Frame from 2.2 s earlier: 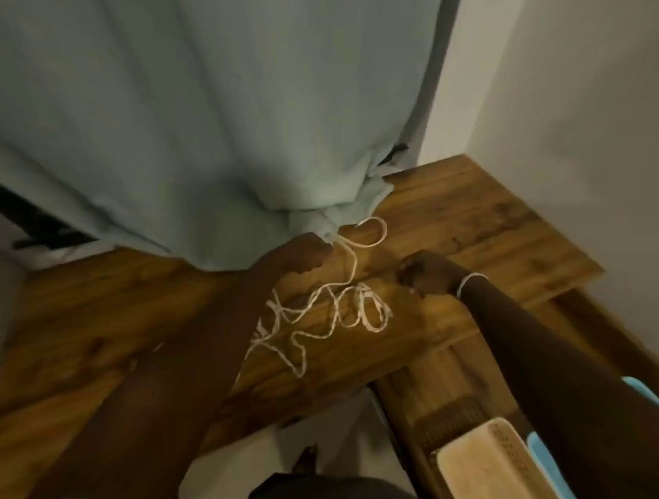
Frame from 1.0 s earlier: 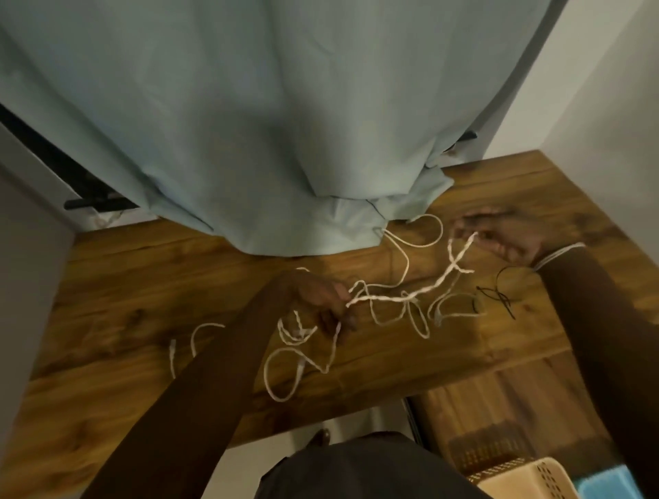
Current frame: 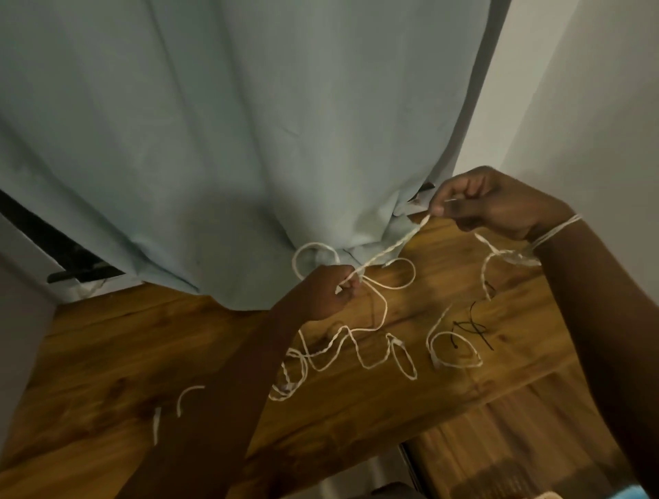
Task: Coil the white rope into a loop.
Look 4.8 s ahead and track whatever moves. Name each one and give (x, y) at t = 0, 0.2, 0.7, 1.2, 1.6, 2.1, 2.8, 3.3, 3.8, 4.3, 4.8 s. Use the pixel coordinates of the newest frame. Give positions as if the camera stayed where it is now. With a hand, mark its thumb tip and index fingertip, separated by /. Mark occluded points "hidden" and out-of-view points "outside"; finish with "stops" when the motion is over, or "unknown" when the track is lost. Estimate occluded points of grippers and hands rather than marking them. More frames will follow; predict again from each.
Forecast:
white twisted rope: (383, 253) (389, 251) (378, 253) (385, 206) (385, 224) (382, 197) (388, 205) (368, 200) (383, 220) (390, 207) (389, 202)
left hand: (358, 289)/(358, 291) (347, 269)/(352, 276) (384, 266)/(383, 263) (370, 246)/(360, 283) (386, 222)/(375, 254) (383, 183)/(411, 186) (379, 206)/(400, 224) (361, 124)/(375, 142) (371, 211)/(366, 237) (379, 180)/(377, 227) (372, 169)/(367, 209)
right hand: (436, 209)/(428, 213) (436, 226)/(436, 233) (386, 240)/(383, 239) (424, 208)/(423, 209) (388, 219)/(379, 218) (399, 201)/(390, 203) (413, 188)/(411, 193) (363, 247)/(356, 247) (419, 204)/(418, 214) (431, 180)/(420, 178) (394, 181)/(382, 151)

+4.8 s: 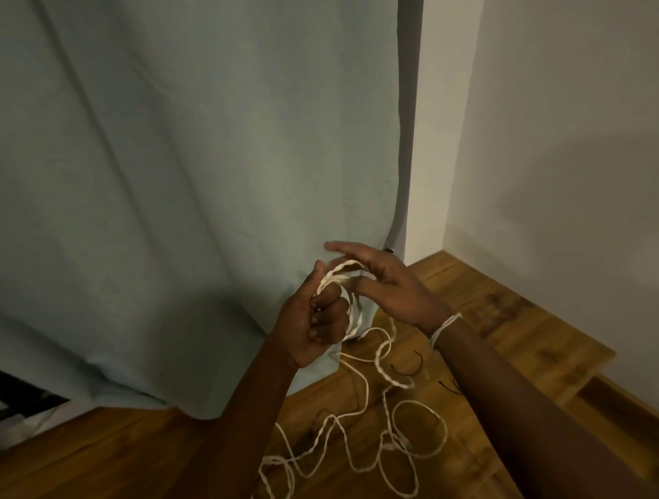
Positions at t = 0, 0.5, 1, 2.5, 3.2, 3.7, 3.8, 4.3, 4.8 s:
white twisted rope: (342, 293) (354, 296) (340, 271) (306, 252) (325, 262) (293, 264) (317, 292) (310, 286) (319, 316)
left hand: (322, 265)/(322, 305) (337, 264)/(356, 288) (316, 249)/(339, 286) (300, 220)/(327, 206) (308, 221)/(358, 218) (318, 267)/(305, 288) (322, 277)/(309, 301) (297, 260)/(304, 274) (316, 293)/(323, 315)
right hand: (343, 274)/(328, 247) (351, 255)/(344, 265) (356, 253)/(333, 257) (329, 342)/(325, 346) (338, 261)/(336, 287) (344, 308)/(339, 312) (351, 286)/(351, 291) (343, 377)/(336, 371) (361, 357)/(356, 352)

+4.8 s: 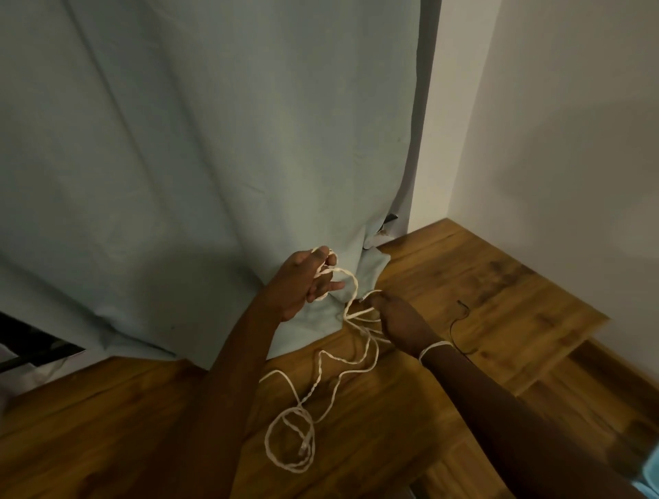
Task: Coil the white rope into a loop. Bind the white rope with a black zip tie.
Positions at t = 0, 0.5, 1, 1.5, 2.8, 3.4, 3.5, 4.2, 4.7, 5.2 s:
white twisted rope: (329, 274) (339, 257) (341, 252) (339, 257) (404, 276) (398, 277) (401, 273) (397, 272) (410, 253) (411, 252)
black zip tie: hidden (455, 348) (455, 348) (455, 348) (455, 348) (467, 276) (473, 252) (440, 270) (408, 259) (402, 253)
left hand: (328, 250)/(336, 270) (333, 227)/(332, 251) (348, 247)/(357, 265) (321, 223)/(338, 254) (400, 247)/(399, 265) (390, 250)/(397, 267) (392, 246)/(394, 264) (384, 245)/(392, 262) (399, 239)/(408, 259) (394, 236)/(406, 254)
right hand: (368, 315)/(363, 310) (405, 256)/(400, 260) (348, 260)/(347, 258) (354, 230)/(342, 220) (462, 315)/(441, 312) (470, 278)/(465, 281) (478, 255)/(474, 265) (448, 278)/(448, 291) (412, 258)/(402, 267) (405, 259)/(399, 262)

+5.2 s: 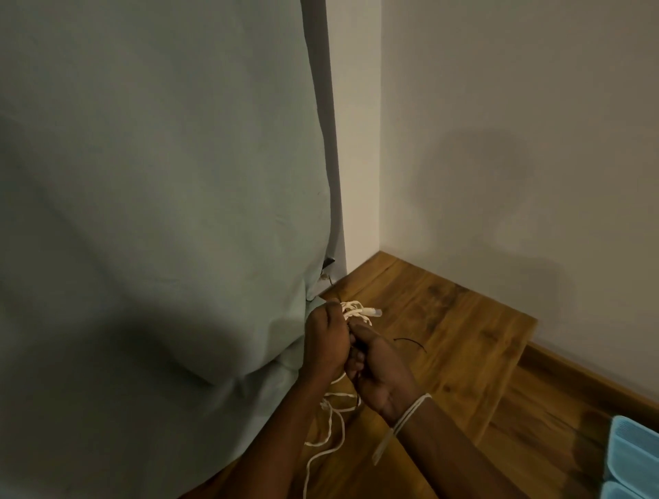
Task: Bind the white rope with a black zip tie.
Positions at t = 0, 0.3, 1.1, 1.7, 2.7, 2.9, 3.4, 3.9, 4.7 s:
white twisted rope: (354, 313) (359, 313) (359, 318) (358, 325) (350, 316) (351, 317) (355, 318) (362, 319) (370, 321)
black zip tie: (345, 321) (351, 322) (348, 324) (378, 293) (384, 325) (386, 327) (386, 328) (393, 325) (402, 321)
left hand: (333, 299)/(349, 315) (336, 296)/(347, 316) (338, 294)/(341, 300) (352, 298)/(364, 293) (355, 286)/(354, 283) (356, 286)/(355, 283) (362, 287)/(360, 280) (369, 292)/(369, 282) (379, 288)/(381, 278)
right hand: (349, 323)/(344, 328) (354, 321)/(348, 326) (353, 326)/(347, 326) (398, 274)/(390, 269) (385, 283)/(378, 276) (384, 283)/(379, 276) (382, 281)/(375, 276) (392, 279)/(387, 271) (397, 292)/(395, 286)

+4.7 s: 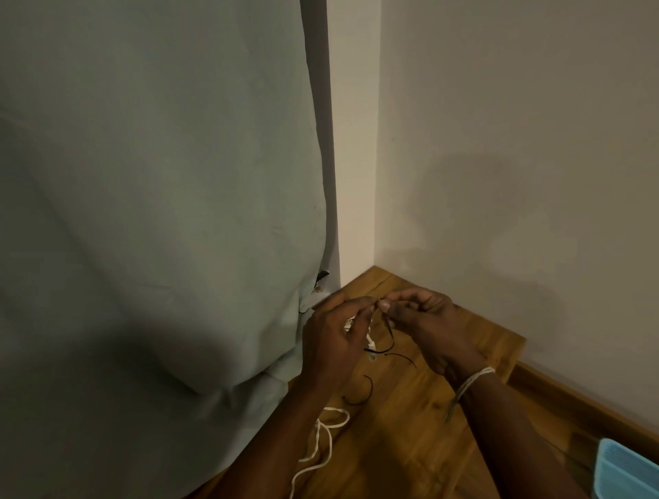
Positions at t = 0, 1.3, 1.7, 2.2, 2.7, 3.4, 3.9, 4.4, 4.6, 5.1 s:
white twisted rope: (358, 333) (361, 354) (364, 356) (365, 357) (359, 358) (350, 358) (355, 361) (354, 335) (353, 331) (349, 327)
black zip tie: (389, 334) (372, 307) (370, 303) (375, 297) (376, 303) (369, 332) (370, 324) (349, 320) (349, 315) (347, 312)
left hand: (368, 301)/(371, 291) (361, 310)/(370, 303) (369, 313)/(371, 302) (369, 311)/(369, 314) (360, 325)/(362, 325) (362, 338)/(362, 335) (362, 331)/(360, 337) (344, 313)/(352, 311) (359, 319)/(352, 303) (354, 319)/(349, 301)
right hand: (385, 305)/(384, 300) (404, 276)/(394, 279) (395, 272)/(384, 278) (394, 266)/(385, 273) (422, 239)/(410, 248) (380, 320)/(379, 325) (381, 307)/(375, 308) (364, 337)/(357, 339) (362, 343)/(351, 339) (362, 357)/(352, 346)

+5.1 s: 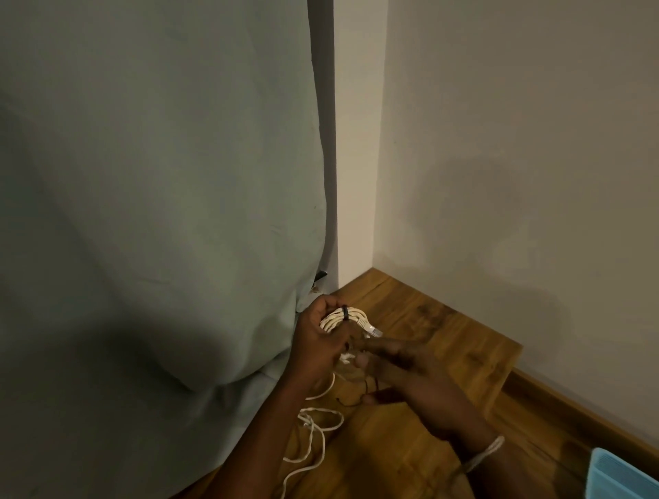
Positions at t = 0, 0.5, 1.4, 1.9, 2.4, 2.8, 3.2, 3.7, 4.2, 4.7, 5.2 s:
white twisted rope: (346, 329) (360, 357) (365, 379) (360, 365) (362, 364) (365, 359) (369, 358) (368, 355) stops
black zip tie: (345, 314) (357, 323) (393, 324) (377, 321) (369, 320) (368, 318) (373, 317) (375, 315) (378, 313) stops
left hand: (351, 321)/(347, 303) (363, 326)/(365, 314) (372, 338)/(382, 331) (359, 322)/(364, 318) (358, 316)/(366, 312) (351, 313)/(365, 310) (359, 315)/(371, 313) (363, 311)/(372, 309) (366, 312)/(373, 309) (384, 321)/(373, 310) (384, 322)/(366, 304)
right hand: (359, 359)/(349, 348) (371, 314)/(359, 321) (406, 311)/(401, 306) (394, 314)/(387, 314) (378, 321)/(377, 321) (381, 326)/(380, 328) (387, 321)/(384, 325) (383, 324)/(384, 327) (393, 322)/(394, 323) (389, 316)/(386, 316) (394, 313)/(384, 308)

